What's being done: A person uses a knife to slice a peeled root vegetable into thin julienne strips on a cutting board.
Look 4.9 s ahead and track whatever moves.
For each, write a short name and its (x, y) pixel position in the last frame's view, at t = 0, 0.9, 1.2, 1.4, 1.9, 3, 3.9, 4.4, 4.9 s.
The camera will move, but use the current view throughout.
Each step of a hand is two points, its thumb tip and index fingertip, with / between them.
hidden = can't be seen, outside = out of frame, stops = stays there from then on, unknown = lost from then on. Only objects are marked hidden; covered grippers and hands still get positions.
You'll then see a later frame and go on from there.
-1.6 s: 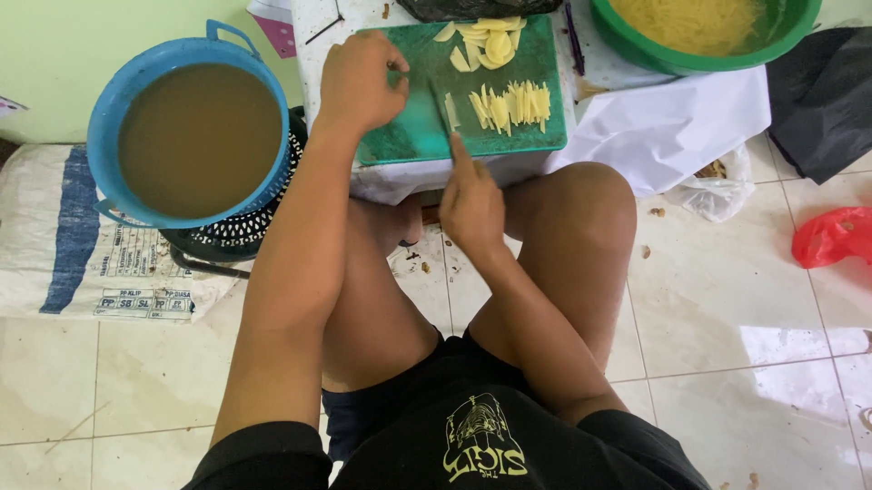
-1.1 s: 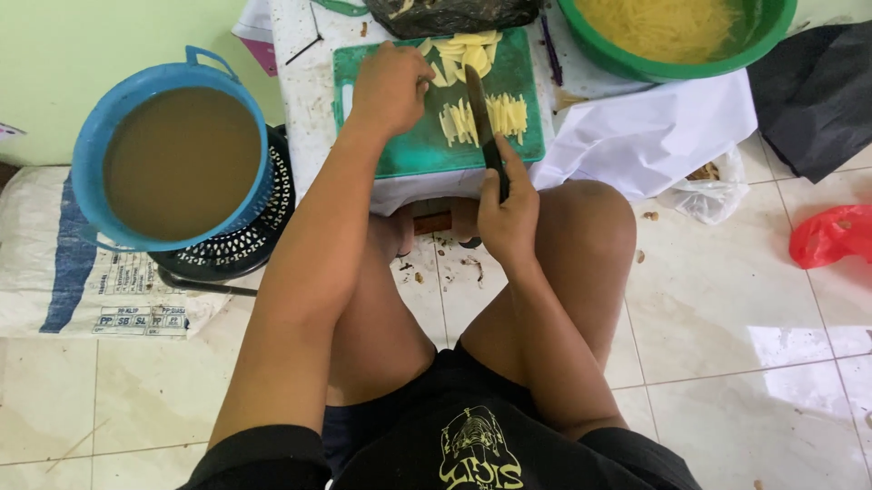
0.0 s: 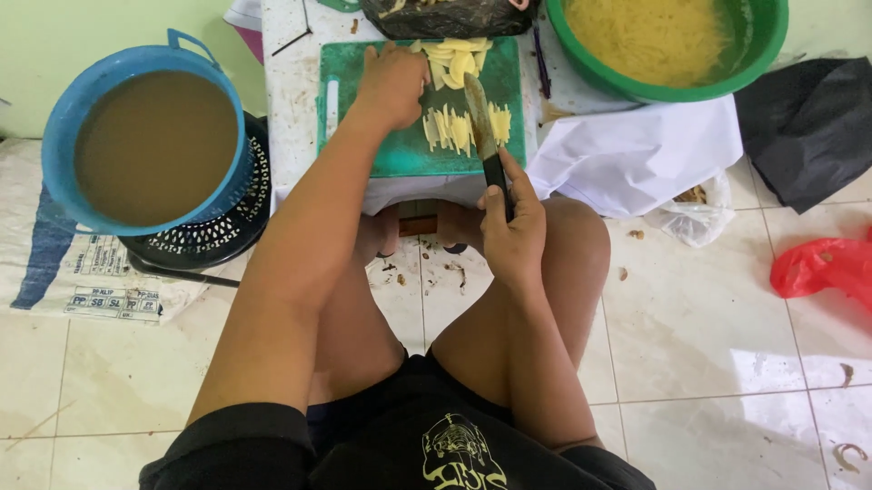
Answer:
black-handled kitchen knife: (488, 147) (430, 149) (415, 151) (413, 151) (406, 150) (410, 142) (402, 148) (417, 149) (406, 151)
left hand: (404, 94)/(419, 86) (376, 111)/(387, 109) (378, 108)/(389, 104) (375, 113)/(385, 109) (375, 117)/(381, 117) (369, 126)/(378, 129) (377, 124)/(385, 126) stops
right hand: (492, 192)/(502, 153) (442, 187)/(443, 152) (430, 194)/(430, 157) (428, 195)/(426, 155) (423, 190)/(414, 152) (417, 194)/(420, 148) (402, 204)/(408, 153) (417, 202)/(425, 153) (412, 203)/(412, 156)

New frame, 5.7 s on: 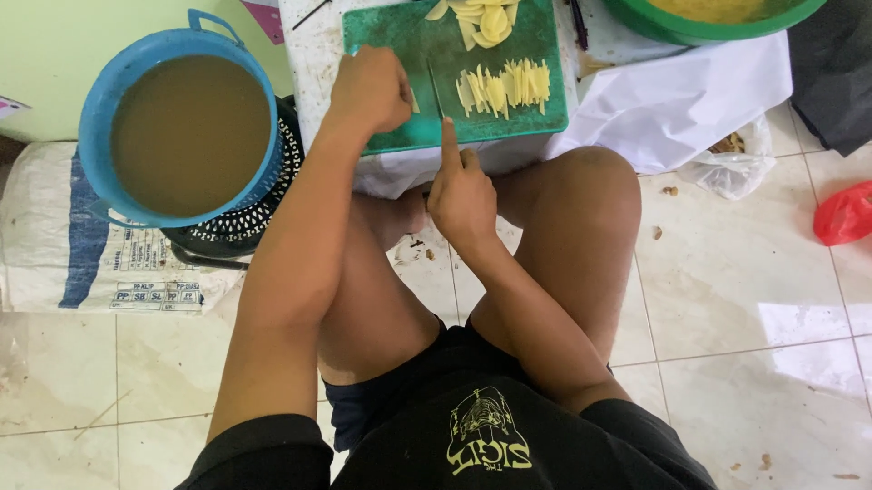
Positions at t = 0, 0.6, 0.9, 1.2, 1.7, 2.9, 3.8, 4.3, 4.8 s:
black-handled kitchen knife: (443, 117) (426, 124) (427, 117) (434, 120) (422, 120) (456, 121) (490, 121) (560, 106) (555, 104)
left hand: (389, 101)/(398, 107) (396, 101)/(400, 102) (397, 103)/(403, 107) (389, 95)/(396, 98) (374, 91)/(384, 97) (408, 90)/(422, 82) (467, 97)/(495, 78) (463, 15)/(466, 8) outside
right hand: (446, 177)/(450, 123) (433, 180)/(435, 127) (432, 170)/(434, 117) (441, 175)/(443, 122) (432, 176)/(431, 124) (472, 166)/(459, 124) (498, 170)/(488, 127) (555, 162)/(569, 114) (554, 160)/(566, 114)

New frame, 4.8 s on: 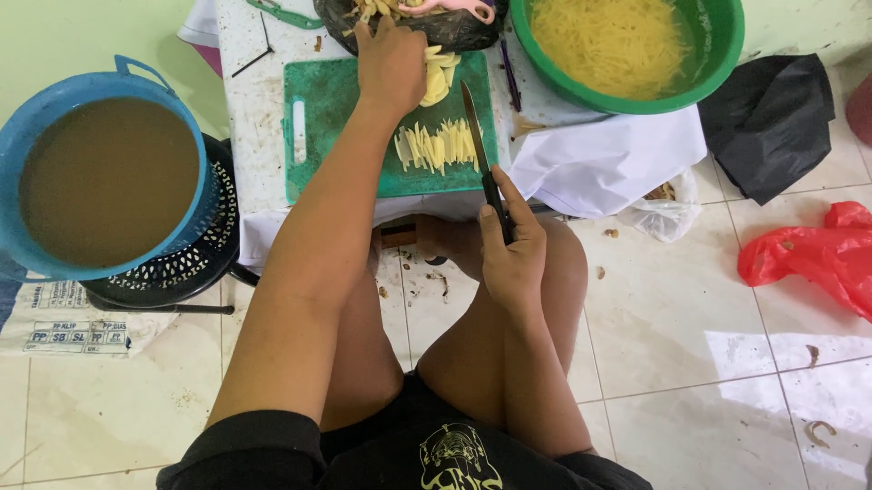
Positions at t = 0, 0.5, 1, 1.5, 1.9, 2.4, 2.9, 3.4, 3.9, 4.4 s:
black-handled kitchen knife: (484, 163) (450, 161) (393, 173) (374, 177) (374, 170) (366, 163) (368, 171) (364, 161) (364, 169) (361, 161)
pale yellow root vegetable slice: hidden (387, 120) (351, 146) (364, 144) (363, 145) (358, 147) (357, 149) (356, 149) (356, 149) hidden
left hand: (413, 58)/(411, 56) (361, 115)/(388, 110) (335, 137)/(340, 115) (341, 142)/(347, 141) (341, 143)/(348, 137) (334, 143)/(344, 143) stops
right hand: (485, 215)/(495, 172) (456, 211)/(460, 167) (408, 218)/(405, 179) (389, 215)/(381, 177) (386, 214)/(378, 175) (380, 208)/(375, 166) (382, 216)/(374, 177) (375, 203)/(371, 162) (378, 216)/(371, 173) (374, 206)/(368, 162)

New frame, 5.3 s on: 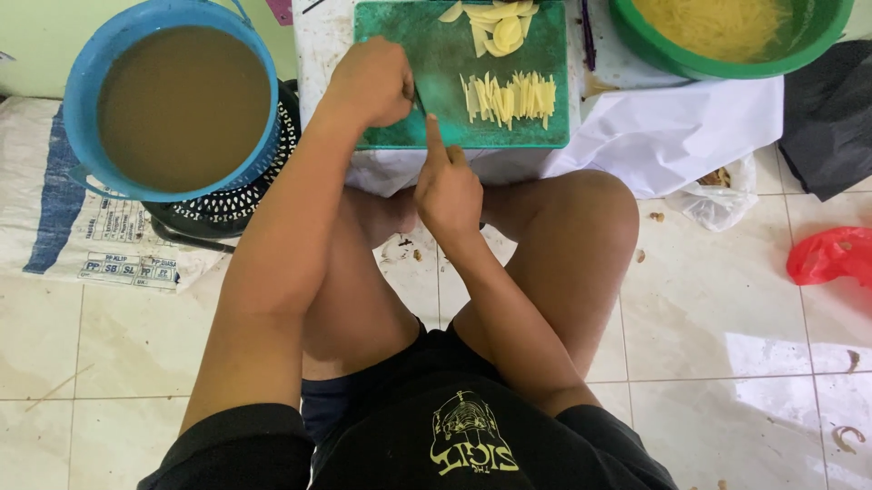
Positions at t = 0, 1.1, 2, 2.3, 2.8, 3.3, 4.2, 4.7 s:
black-handled kitchen knife: (426, 117) (433, 118) (432, 115) (420, 121) (421, 116) (416, 123) (509, 131) (529, 128)
left hand: (392, 99)/(402, 98) (384, 92)/(395, 91) (386, 94)/(398, 97) (370, 81)/(380, 83) (384, 92)/(393, 93) (367, 67)/(372, 68) (468, 118)/(483, 105) (471, 57)/(504, 36)
right hand: (435, 165)/(436, 117) (438, 169)/(440, 120) (438, 166)/(440, 117) (431, 174)/(427, 124) (429, 164)/(429, 118) (430, 171)/(426, 126) (504, 171)/(501, 131) (532, 181)/(541, 137)

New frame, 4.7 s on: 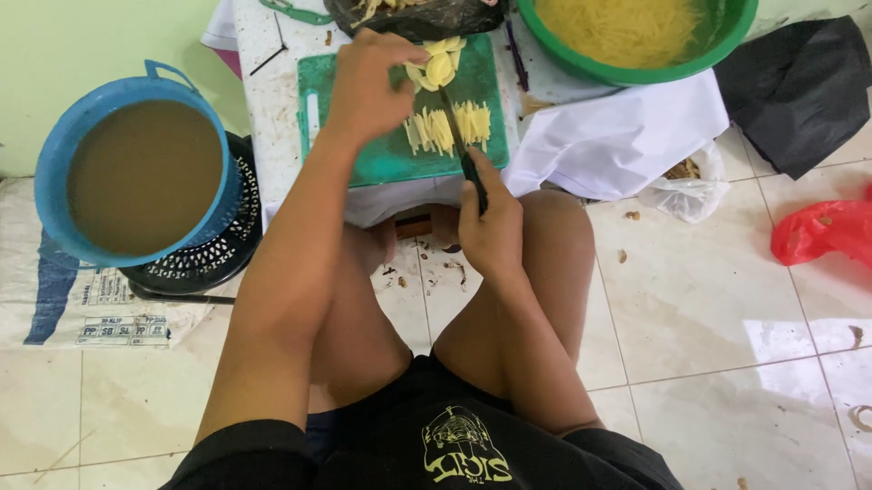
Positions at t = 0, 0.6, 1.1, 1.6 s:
black-handled kitchen knife: (459, 143) (495, 149) (438, 154) (425, 144)
pale yellow root vegetable slice: hidden hidden (405, 55) (385, 84)
left hand: (402, 85)/(427, 63) (419, 52)/(422, 53) (379, 59)/(384, 55) (358, 91)/(365, 96)
right hand: (471, 191)/(472, 150) (511, 190)/(513, 152) (453, 191)/(454, 156) (435, 179)/(438, 147)

